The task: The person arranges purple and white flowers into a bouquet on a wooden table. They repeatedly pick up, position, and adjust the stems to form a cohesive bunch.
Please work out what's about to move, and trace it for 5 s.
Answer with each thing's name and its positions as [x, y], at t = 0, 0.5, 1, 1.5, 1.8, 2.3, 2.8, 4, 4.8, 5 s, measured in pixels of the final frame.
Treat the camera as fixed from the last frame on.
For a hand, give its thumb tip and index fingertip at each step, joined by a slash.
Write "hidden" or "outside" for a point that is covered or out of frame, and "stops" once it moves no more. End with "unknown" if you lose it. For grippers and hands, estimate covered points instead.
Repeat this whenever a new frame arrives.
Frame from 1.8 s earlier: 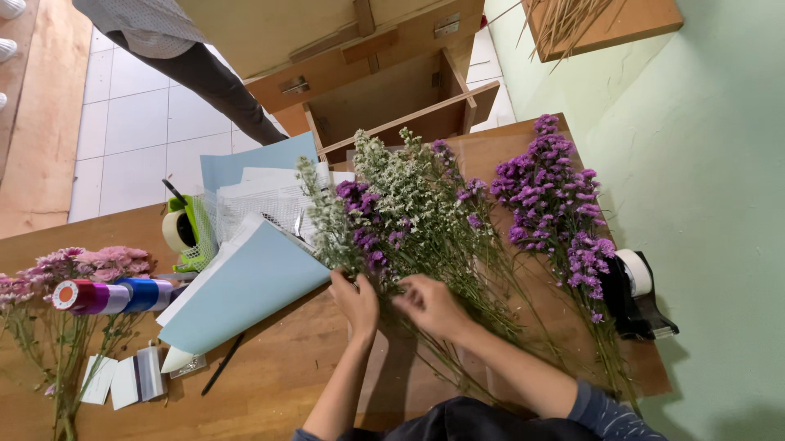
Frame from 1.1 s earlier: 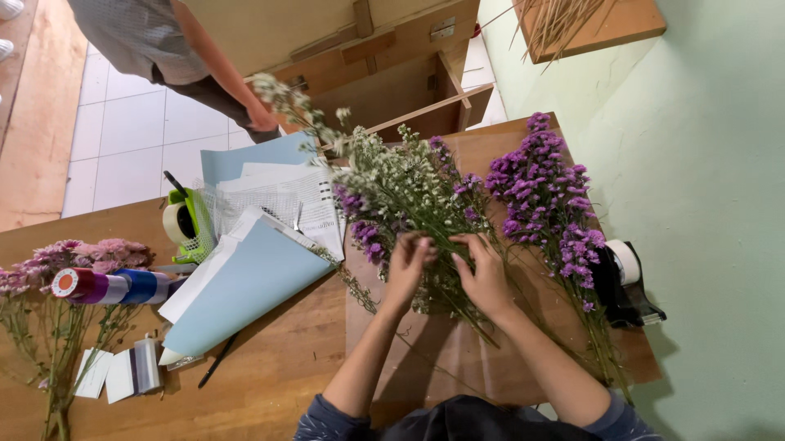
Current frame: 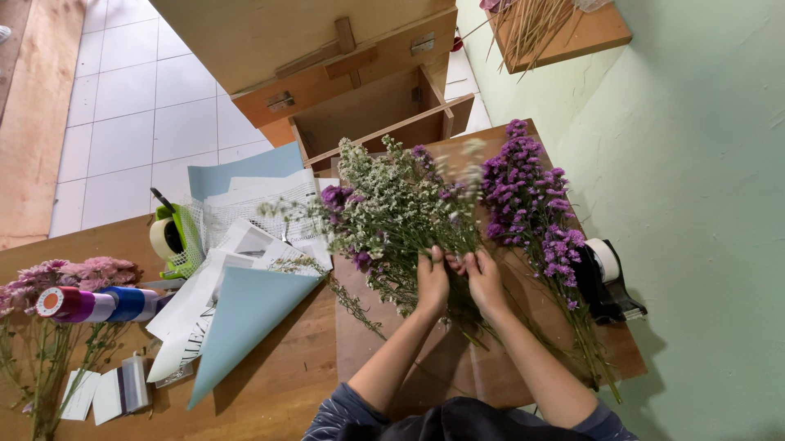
long white flower stem: [356, 228] [336, 223] [315, 225] [360, 222] [362, 222] [469, 151] [499, 160] [460, 183] [444, 159] [436, 183]
short white flower sprig: [464, 202] [522, 218] [550, 224] hidden hidden hidden hidden hidden hidden hidden
left hand: [433, 246]/[445, 255] [380, 246]/[372, 246] [355, 247]/[344, 247] [428, 243]/[435, 238] [439, 244]/[439, 237] [435, 236]/[434, 228] [466, 255]/[466, 243] [468, 244]/[475, 227] [446, 239]/[434, 222] [435, 236]/[432, 222]
right hand: [472, 253]/[464, 267] [569, 257]/[566, 258] [608, 263]/[609, 271] [481, 237]/[493, 201] [463, 264]/[458, 259] [532, 247]/[522, 237] [539, 257]/[530, 259] [491, 226]/[486, 235] [463, 192]/[457, 182] [440, 223]/[438, 205]

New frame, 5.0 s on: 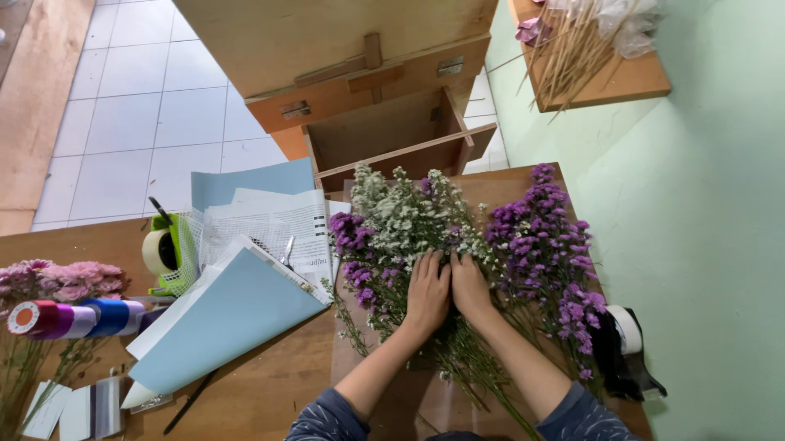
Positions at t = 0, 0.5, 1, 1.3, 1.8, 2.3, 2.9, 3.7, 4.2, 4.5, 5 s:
thin sparse white flower sprig: [351, 331] [351, 331] [353, 325] [354, 322] [458, 283] hidden hidden hidden hidden hidden hidden
bushy white flower stem: hidden [378, 203] [378, 203] [378, 203] [378, 203] [378, 203] [378, 203] [372, 209] [382, 199] [382, 196] [373, 184]
left hand: [450, 283]/[448, 269] [405, 275]/[409, 267] [352, 266]/[352, 255] [350, 317]/[333, 315] [363, 305]/[350, 295] [365, 284]/[356, 269] [384, 210]/[377, 197] [336, 210]/[326, 193] [356, 192]/[345, 184] [356, 196]/[347, 183] [367, 210]/[365, 197]
right hand: [456, 270]/[455, 250] [437, 260]/[435, 251] [420, 276]/[415, 265] [369, 375]/[379, 353] [445, 296]/[443, 289] [471, 271]/[479, 251] [477, 267]/[474, 250] [383, 246]/[393, 231] [414, 243]/[417, 227] [404, 220]/[419, 189] [359, 195]/[365, 189]

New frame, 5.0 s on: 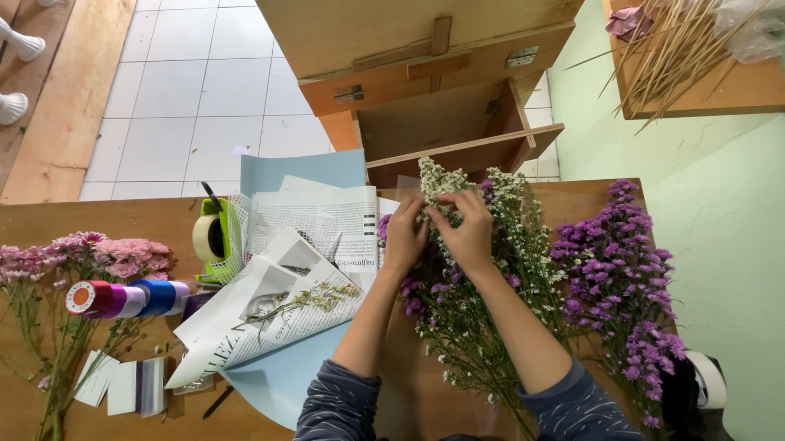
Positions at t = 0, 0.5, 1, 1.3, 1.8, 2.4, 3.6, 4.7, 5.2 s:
left hand: [429, 220]/[430, 206] [430, 215]/[433, 209] [419, 216]/[421, 215] [424, 219]/[426, 218] [431, 215]/[436, 218] [416, 220]/[417, 212] [421, 220]/[421, 214] [403, 204]/[397, 196] [438, 232]/[438, 225]
right hand: [429, 207]/[436, 201] [440, 210]/[441, 212] [469, 206]/[462, 200] [432, 223]/[436, 205] [448, 226]/[446, 230] [527, 217]/[553, 185] [496, 208]/[541, 189] [440, 236]/[457, 221] [462, 228]/[466, 215]

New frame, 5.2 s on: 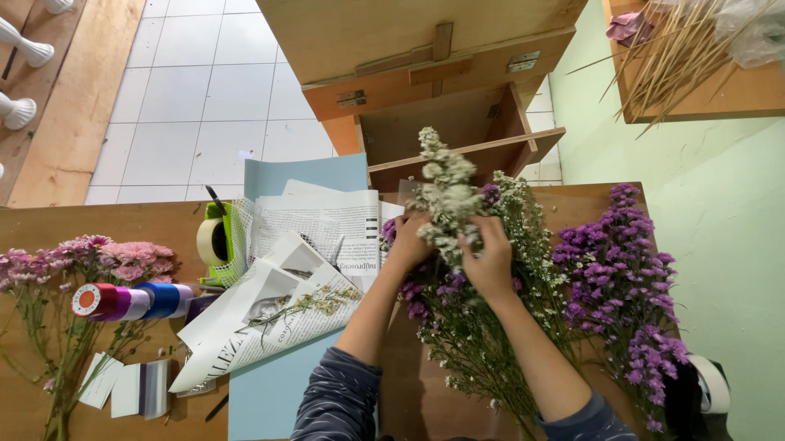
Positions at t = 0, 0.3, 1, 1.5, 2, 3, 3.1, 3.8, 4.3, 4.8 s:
white and purple flower bouquet: [481, 272] [481, 272] [475, 272] [476, 271] [470, 269] [481, 282] [479, 281] [480, 294] stops
bushy white flower stem: [448, 196] [432, 209] [428, 215] [427, 216] [433, 221] stops
large purple flower stem: [596, 262] [596, 262] [596, 262] [596, 262] [596, 262] [608, 281] [610, 280] [567, 316] [632, 297] [624, 309]
left hand: [439, 235]/[439, 229] [400, 227]/[399, 211] [439, 253]/[436, 241] [442, 257]/[437, 242] [487, 280]/[492, 270] [534, 349]/[537, 336] [548, 360]/[550, 344] [568, 368]/[557, 340] [529, 363]/[533, 345] outside/[599, 436]
right hand: [463, 232]/[466, 218] [449, 254]/[438, 238] [480, 247]/[478, 243] [497, 256]/[502, 244] [517, 259]/[538, 257] [591, 327]/[616, 322] [613, 331]/[628, 325] [605, 395]/[625, 390] [662, 433]/[666, 404] outside/[674, 413]

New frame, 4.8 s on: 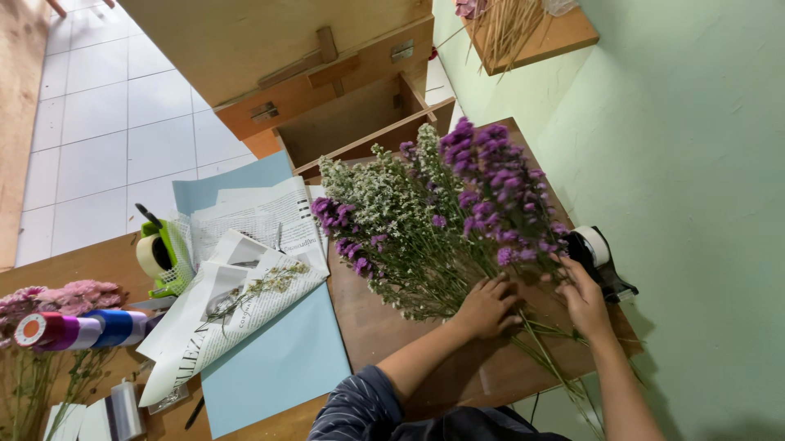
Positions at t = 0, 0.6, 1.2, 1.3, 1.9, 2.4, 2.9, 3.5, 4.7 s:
large purple flower stem: [497, 190] [441, 196] [421, 158] [407, 155] [361, 159] [324, 195] [325, 149] [344, 155] [360, 140]
small purple flower sprig: hidden hidden hidden hidden hidden [474, 213] [475, 201] [467, 197] [467, 197]
left hand: [524, 321]/[516, 300] [519, 252]/[510, 251] [481, 238]/[480, 235] [462, 233]/[462, 235] [406, 227]/[418, 228] [375, 227]/[390, 227] [351, 219]/[387, 213] [413, 239]/[410, 232] [410, 237]/[393, 228]
right hand: [562, 284]/[556, 256] [578, 322]/[581, 314] [508, 278]/[508, 271] [494, 265]/[488, 263] [449, 254]/[438, 257] [477, 264]/[468, 265] [502, 250]/[492, 251] [436, 260]/[427, 259] [420, 260]/[422, 244]

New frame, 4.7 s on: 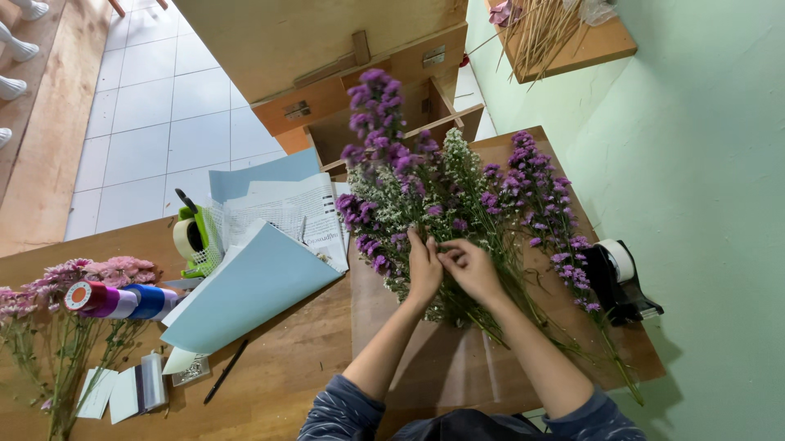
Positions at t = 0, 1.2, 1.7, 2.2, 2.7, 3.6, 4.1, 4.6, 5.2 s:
large purple flower stem: [388, 141] [363, 177] [370, 170] [391, 167] [322, 165] [413, 159] [419, 176] [429, 141] [421, 169]
small purple flower sprig: hidden hidden hidden [454, 212] [514, 220] [506, 237] [506, 237] [506, 237] hidden
left hand: [430, 237]/[413, 228] [439, 237]/[428, 235] [438, 242]/[435, 243] [440, 240]/[437, 246] [386, 215]/[381, 219] [425, 243]/[420, 226] [432, 237]/[417, 219] [427, 233]/[415, 217] [458, 237]/[462, 217]
right hand: [438, 261]/[441, 245] [440, 264]/[441, 252] [444, 236]/[440, 239] [460, 239]/[453, 245] [524, 255]/[516, 258] [473, 243]/[463, 222] [476, 256]/[462, 226] [474, 241]/[470, 217] [488, 225]/[486, 222]

